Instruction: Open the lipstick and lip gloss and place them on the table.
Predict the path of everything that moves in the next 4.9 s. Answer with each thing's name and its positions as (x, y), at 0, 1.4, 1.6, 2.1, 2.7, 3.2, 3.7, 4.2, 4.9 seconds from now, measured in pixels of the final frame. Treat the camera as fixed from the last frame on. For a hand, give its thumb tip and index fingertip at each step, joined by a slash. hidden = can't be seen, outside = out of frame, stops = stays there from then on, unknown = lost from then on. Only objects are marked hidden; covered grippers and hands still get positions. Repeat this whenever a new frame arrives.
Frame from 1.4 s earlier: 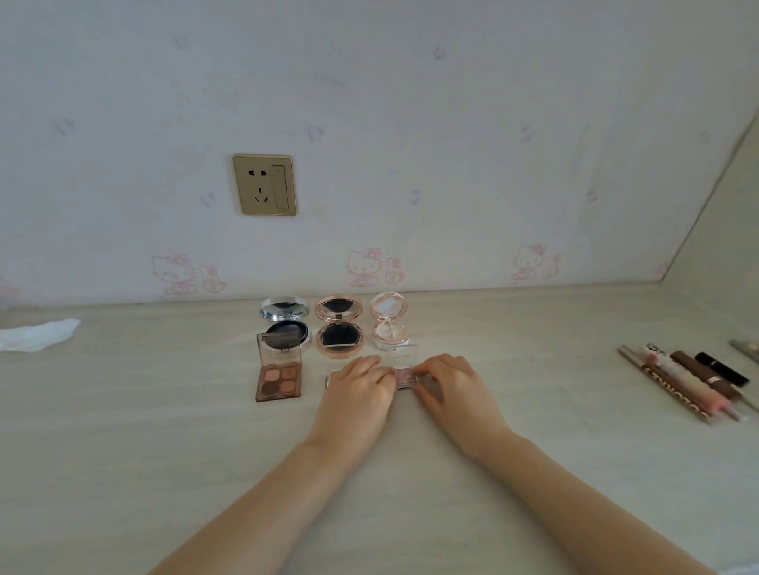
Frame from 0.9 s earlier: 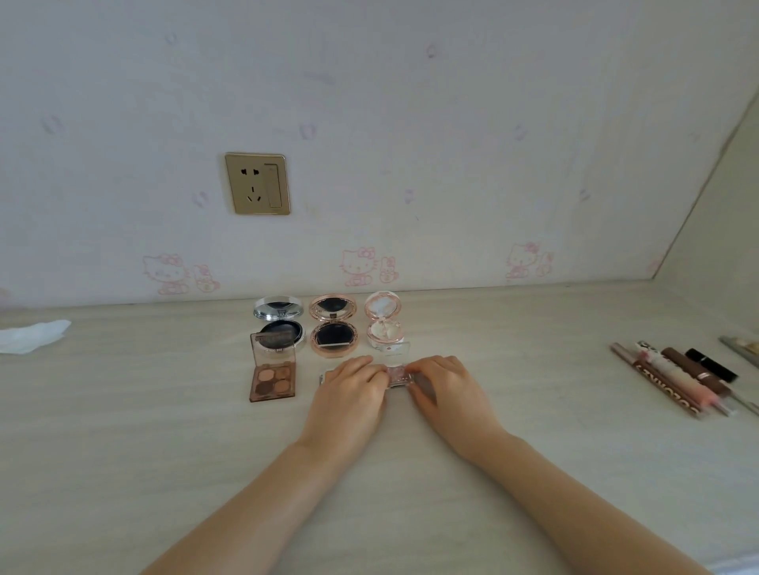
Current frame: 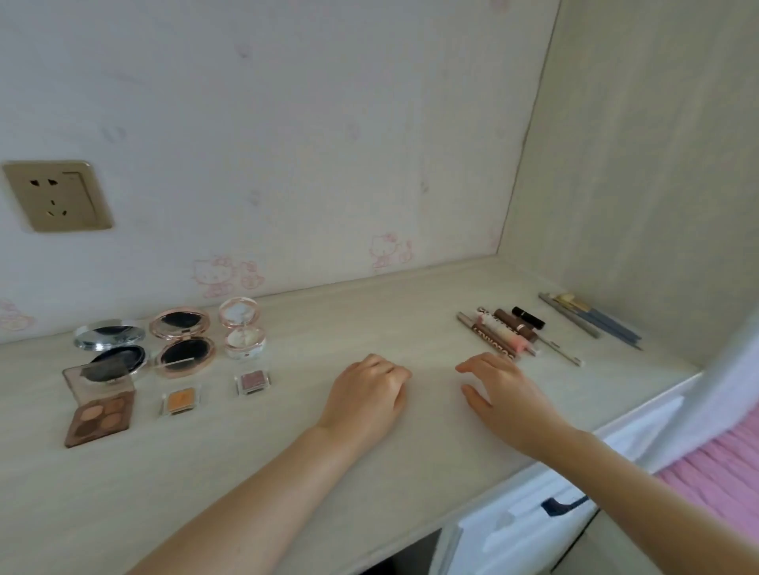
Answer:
brown lipstick: (525, 332) (521, 325) (525, 316) (480, 299) (312, 368) (164, 451) (128, 462) (123, 464) (123, 480)
brown lipstick cap: (506, 318) (513, 314) (511, 299) (465, 270) (323, 335) (199, 437) (161, 447) (166, 445) (156, 457)
left hand: (401, 387)/(403, 392) (509, 302)/(498, 305) (513, 293)/(505, 292) (478, 282)/(473, 285) (320, 356)/(322, 344) (191, 457)/(197, 418) (128, 471)/(142, 448) (119, 475)/(129, 452) (139, 486)/(119, 479)
right hand: (465, 381)/(455, 363) (531, 325)/(537, 333) (534, 318)/(537, 321) (477, 304)/(495, 305) (340, 340)/(347, 320) (209, 424)/(202, 437) (173, 436)/(159, 443) (170, 450)/(159, 438) (159, 463)/(142, 445)

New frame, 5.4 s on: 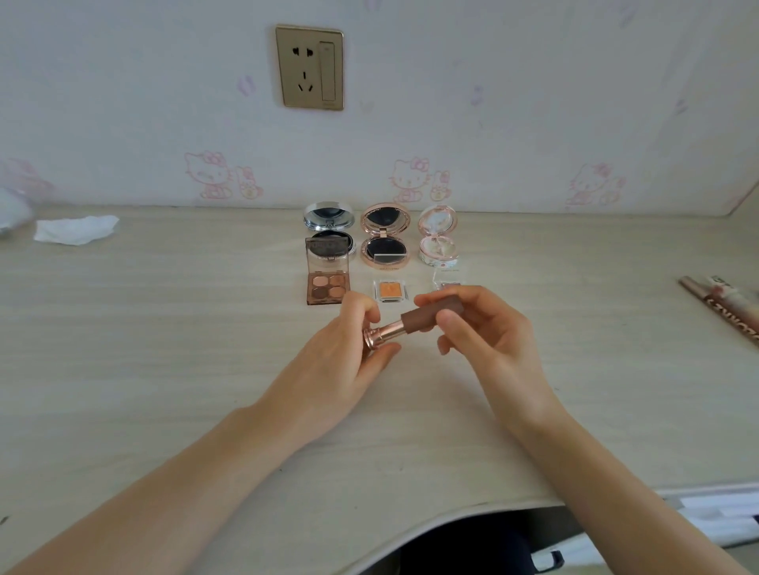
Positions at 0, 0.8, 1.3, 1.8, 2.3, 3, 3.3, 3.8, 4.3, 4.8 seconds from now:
brown lipstick: (376, 338) (379, 334) (375, 334) (421, 299) (520, 213) (485, 234) stops
brown lipstick cap: (431, 314) (427, 331) (422, 333) (478, 303) (550, 231) (510, 242) (502, 238) (495, 237) stops
left hand: (399, 345)/(376, 325) (383, 337)/(385, 329) (395, 342)/(373, 323) (425, 308)/(430, 299) (528, 221)/(523, 216) (485, 240)/(484, 231) (481, 238)/(481, 231) (476, 238)/(477, 228) (485, 203)/(484, 190) (643, 275)/(642, 273)
right hand: (439, 314)/(429, 303) (417, 333)/(424, 291) (412, 339)/(421, 304) (472, 311)/(473, 290) (547, 234)/(550, 221) (509, 251)/(508, 230) (499, 252)/(497, 233) (496, 247)/(497, 222) (557, 263)/(555, 244) (743, 310)/(730, 293)

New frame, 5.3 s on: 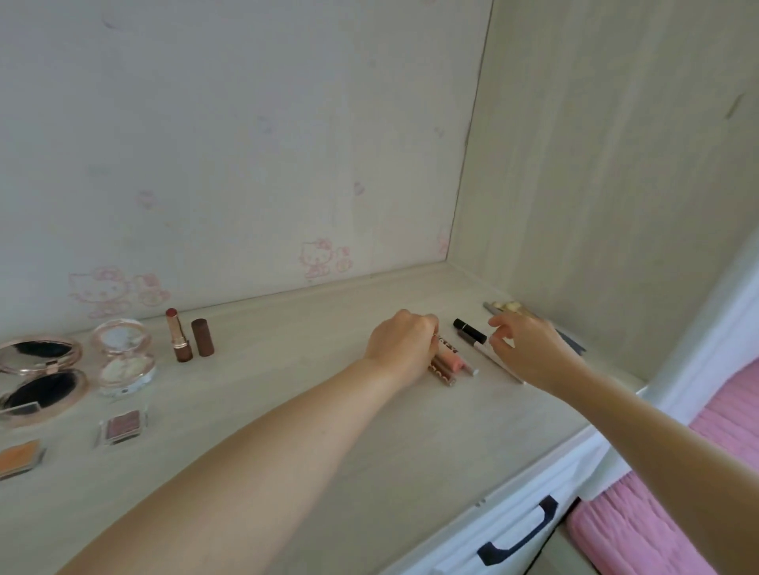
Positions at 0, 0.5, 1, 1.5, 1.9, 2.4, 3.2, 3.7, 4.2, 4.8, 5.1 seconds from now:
black lipstick: (460, 325) (463, 326) (444, 287) (319, 302) (108, 424) outside outside outside outside outside (109, 402)
black lipstick cap: (476, 334) (475, 333) (462, 294) (340, 305) (118, 418) outside outside outside outside (75, 466) (178, 388)
left hand: (432, 331)/(431, 331) (455, 320)/(450, 313) (445, 289)/(439, 271) (315, 302)/(317, 301) (125, 425)/(133, 422) outside outside outside outside outside (114, 397)/(108, 394)
right hand: (494, 334)/(489, 321) (480, 332)/(480, 320) (471, 298)/(470, 286) (365, 296)/(353, 297) (145, 392)/(120, 410) outside outside outside outside (80, 467)/(64, 427) (173, 397)/(177, 379)

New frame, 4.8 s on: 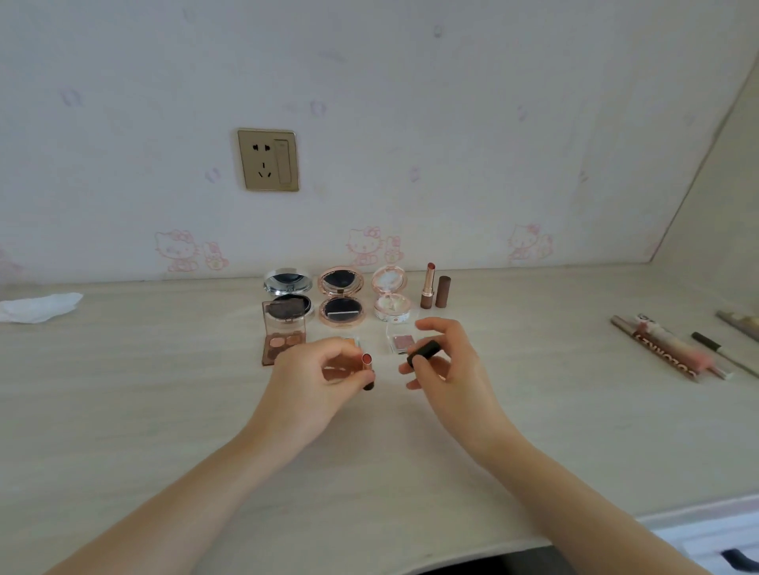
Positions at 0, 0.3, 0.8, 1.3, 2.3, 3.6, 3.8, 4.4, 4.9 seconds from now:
black lipstick: (368, 371) (430, 318) (437, 300) (429, 308) stops
black lipstick cap: (423, 353) (465, 320) (454, 301) (448, 308) stops
pink lip gloss with white bunny cap: (676, 345) (676, 345) (676, 345) (676, 345) (676, 345) (676, 345) (676, 345) (672, 340) (691, 316)
left hand: (371, 374)/(371, 368) (439, 313)/(437, 310) (447, 295)/(444, 292) (432, 307)/(439, 301) (428, 306)/(435, 300) (642, 325)/(638, 323) (649, 317)/(634, 314) (646, 310)/(620, 317) (663, 290)/(645, 284)
right hand: (419, 356)/(415, 326) (456, 327)/(463, 313) (452, 306)/(454, 297) (450, 315)/(448, 304) (452, 315)/(455, 299) (705, 347)/(702, 337) (697, 345)/(696, 334) (690, 335)/(698, 346) (704, 329)/(714, 323)

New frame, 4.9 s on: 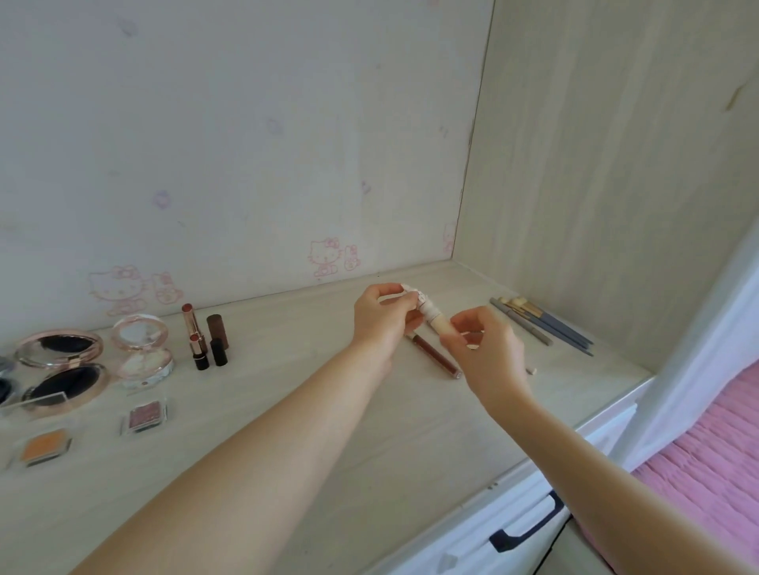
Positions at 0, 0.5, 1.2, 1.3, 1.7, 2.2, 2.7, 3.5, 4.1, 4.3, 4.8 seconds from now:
pink lip gloss with white bunny cap: (436, 320) (334, 343) (36, 456) (3, 462) outside outside outside outside outside outside outside
left hand: (417, 298)/(407, 292) (345, 330)/(334, 314) (60, 467)/(58, 414) (22, 487)/(22, 427) outside outside outside outside outside outside outside
right hand: (447, 331)/(454, 324) (333, 374)/(352, 360) (60, 512)/(79, 493) (14, 517)/(34, 507) outside outside outside outside outside outside outside

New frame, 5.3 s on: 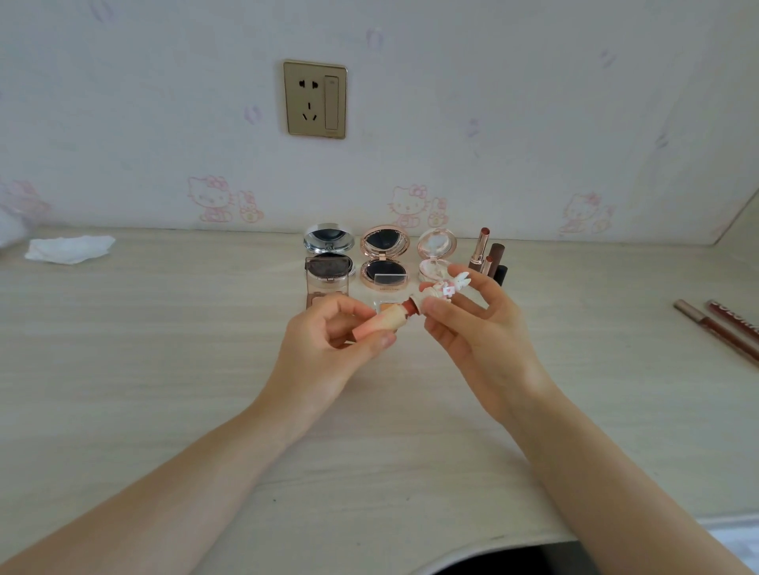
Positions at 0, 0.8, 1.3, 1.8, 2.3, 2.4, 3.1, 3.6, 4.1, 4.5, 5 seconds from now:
pink lip gloss with white bunny cap: (409, 308) (418, 307) (488, 323) (508, 321) (492, 323) (491, 324) (499, 323) stops
slim reddish-brown lip gloss tube: (723, 336) (723, 336) (723, 336) (723, 336) (723, 336) (723, 336) (723, 336) (723, 336) (723, 336) (728, 340) (729, 314)
left hand: (391, 339)/(377, 321) (390, 329)/(390, 310) (488, 379)/(495, 345) (533, 366)/(542, 362) (523, 356)/(531, 357) (521, 357)/(529, 358) (533, 361)/(543, 355) (601, 367)/(614, 356) (712, 322)/(705, 321) (723, 315)/(684, 296) (694, 280)/(665, 261)
right hand: (424, 302)/(440, 268) (444, 290)/(458, 271) (504, 292)/(504, 281) (502, 303)/(502, 293) (483, 309)/(484, 299) (484, 311)/(484, 304) (509, 306)/(505, 309) (643, 335)/(632, 331) outside outside outside

